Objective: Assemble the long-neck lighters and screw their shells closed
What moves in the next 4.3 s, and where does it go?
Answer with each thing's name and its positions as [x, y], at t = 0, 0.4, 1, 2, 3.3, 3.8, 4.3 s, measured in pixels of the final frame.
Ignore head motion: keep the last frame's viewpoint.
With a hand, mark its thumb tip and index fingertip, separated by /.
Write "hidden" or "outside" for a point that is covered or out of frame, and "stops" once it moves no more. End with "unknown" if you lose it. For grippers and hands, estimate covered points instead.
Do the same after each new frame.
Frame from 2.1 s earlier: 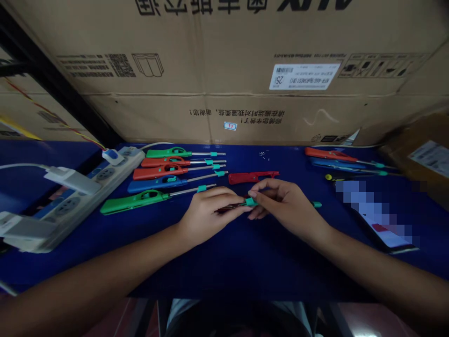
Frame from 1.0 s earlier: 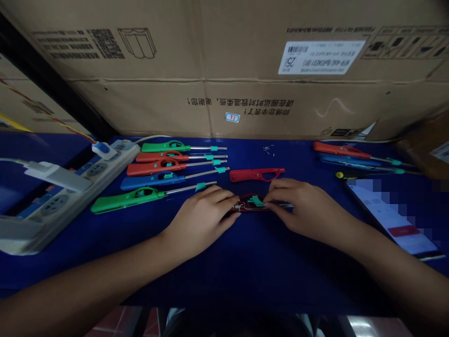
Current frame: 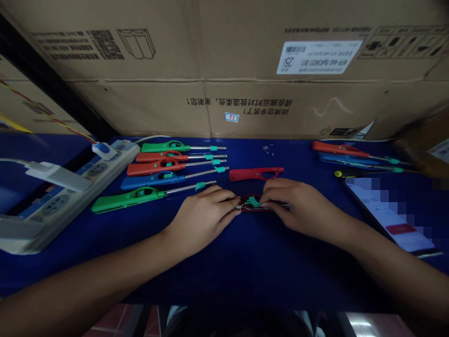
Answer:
left hand: [239, 211]/[242, 203] [239, 211]/[243, 203] [239, 211]/[243, 205] [240, 213]/[253, 205] [238, 212]/[251, 189] [244, 209]/[247, 195] [241, 204]/[247, 191]
right hand: [268, 201]/[263, 209] [264, 202]/[260, 208] [265, 205]/[261, 211] [268, 203]/[262, 208] [265, 213]/[263, 201] [257, 213]/[253, 201] [269, 205]/[266, 207]

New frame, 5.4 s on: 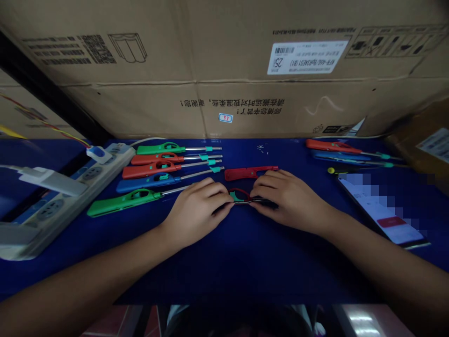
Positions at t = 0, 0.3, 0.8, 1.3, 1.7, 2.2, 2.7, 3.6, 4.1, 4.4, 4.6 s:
right hand: [253, 202]/[253, 201] [248, 203]/[249, 203] [247, 200]/[249, 200] [246, 201]/[243, 200] [247, 200]/[243, 199] [246, 202]/[245, 204] stops

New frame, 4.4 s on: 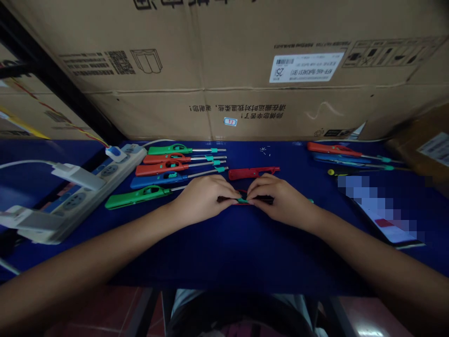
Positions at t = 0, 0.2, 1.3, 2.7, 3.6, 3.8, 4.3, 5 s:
red long-neck lighter body with teal trigger: [243, 198] [243, 199] [253, 198] stops
red lighter shell half: [252, 172] [252, 172] [252, 172] [252, 172] [253, 173] [252, 173] [255, 172] [246, 195]
left hand: [235, 202]/[243, 200] [235, 202]/[244, 198] [242, 200]/[254, 178] [237, 206]/[244, 201] [237, 204]/[241, 196] [236, 201]/[238, 193] [230, 189]/[239, 169] [232, 203]/[239, 191]
right hand: [250, 200]/[245, 204] [255, 199]/[245, 204] [269, 191]/[263, 191] [258, 191]/[260, 198] [275, 172]/[273, 175] [276, 177]/[270, 174] [280, 168]/[279, 168] [264, 201]/[256, 186]

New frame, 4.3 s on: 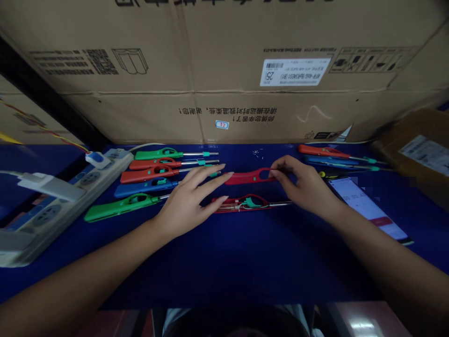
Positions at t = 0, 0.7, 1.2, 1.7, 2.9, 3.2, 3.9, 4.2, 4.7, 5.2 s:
red long-neck lighter body with teal trigger: [247, 204] [247, 204] [245, 205] [244, 205] [243, 201] [245, 192] [243, 197] [244, 197] [245, 194] [243, 192]
red lighter shell half: [248, 177] [240, 201] [238, 203] [239, 203] [239, 199] [240, 190] [237, 195] [240, 196] [239, 192] [236, 191]
left hand: [223, 195]/[232, 175] [225, 210]/[233, 197] [226, 212]/[231, 200] [226, 214]/[231, 200] [228, 206]/[234, 198] [218, 196]/[223, 190] [229, 189]/[237, 188] [231, 206]/[238, 193] [228, 201]/[234, 189] [223, 190]/[225, 187]
right hand: [273, 172]/[272, 172] [258, 206]/[249, 191] [258, 208]/[249, 197] [257, 209]/[249, 199] [251, 206]/[243, 198] [264, 193]/[261, 191] [253, 205]/[240, 189] [254, 204]/[240, 188] [261, 198]/[250, 183] [262, 198]/[261, 198]

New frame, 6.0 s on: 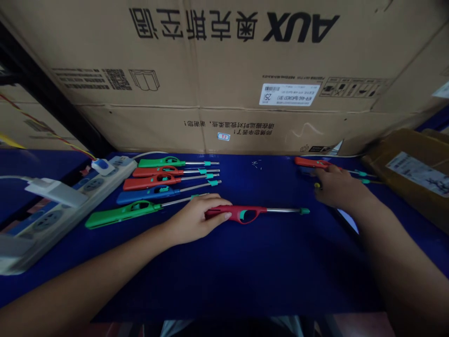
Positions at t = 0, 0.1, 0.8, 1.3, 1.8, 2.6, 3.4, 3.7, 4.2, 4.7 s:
red long-neck lighter body with teal trigger: [244, 214] [246, 217] [266, 225] [252, 231] stops
red lighter shell half: [236, 213] [238, 215] [257, 224] [244, 231] stops
black and yellow screwdriver: [319, 186] [319, 185] [305, 161] [312, 158] [312, 158] [280, 195] [272, 178] [273, 181] [272, 184] [269, 188]
left hand: [230, 215]/[235, 208] [232, 218]/[238, 211] [246, 241]/[249, 218] [259, 168]/[267, 163] [262, 164]/[262, 157] unknown
right hand: [315, 187]/[310, 176] [318, 189]/[312, 182] [298, 164]/[298, 157] [303, 156]/[307, 151] [300, 157]/[306, 152] [282, 172]/[286, 180] [279, 170]/[277, 168] [277, 167]/[276, 172] [282, 169]/[279, 175] [280, 174]/[277, 180]

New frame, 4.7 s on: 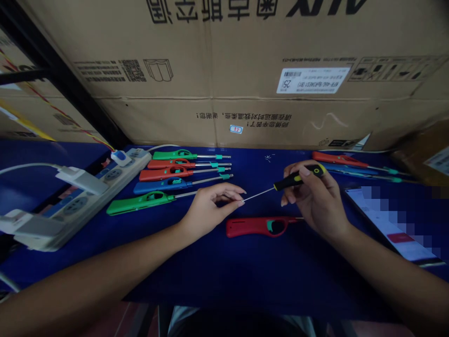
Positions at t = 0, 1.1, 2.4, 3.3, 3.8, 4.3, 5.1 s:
red long-neck lighter body with teal trigger: [265, 227] [265, 227] [267, 226] [274, 223] stops
red lighter shell half: [257, 226] [257, 226] [258, 226] [267, 224] stops
black and yellow screwdriver: [288, 182] [289, 181] [306, 175] [294, 197] [282, 191] [272, 183] [273, 195]
left hand: [244, 205]/[244, 194] [245, 205]/[244, 196] [238, 239]/[245, 219] [259, 240]/[263, 219] stops
right hand: [301, 167]/[296, 174] [301, 167]/[296, 174] [319, 160]/[309, 167] [275, 209]/[281, 188] [267, 202]/[272, 167] [267, 200]/[259, 167] [266, 207]/[254, 171]

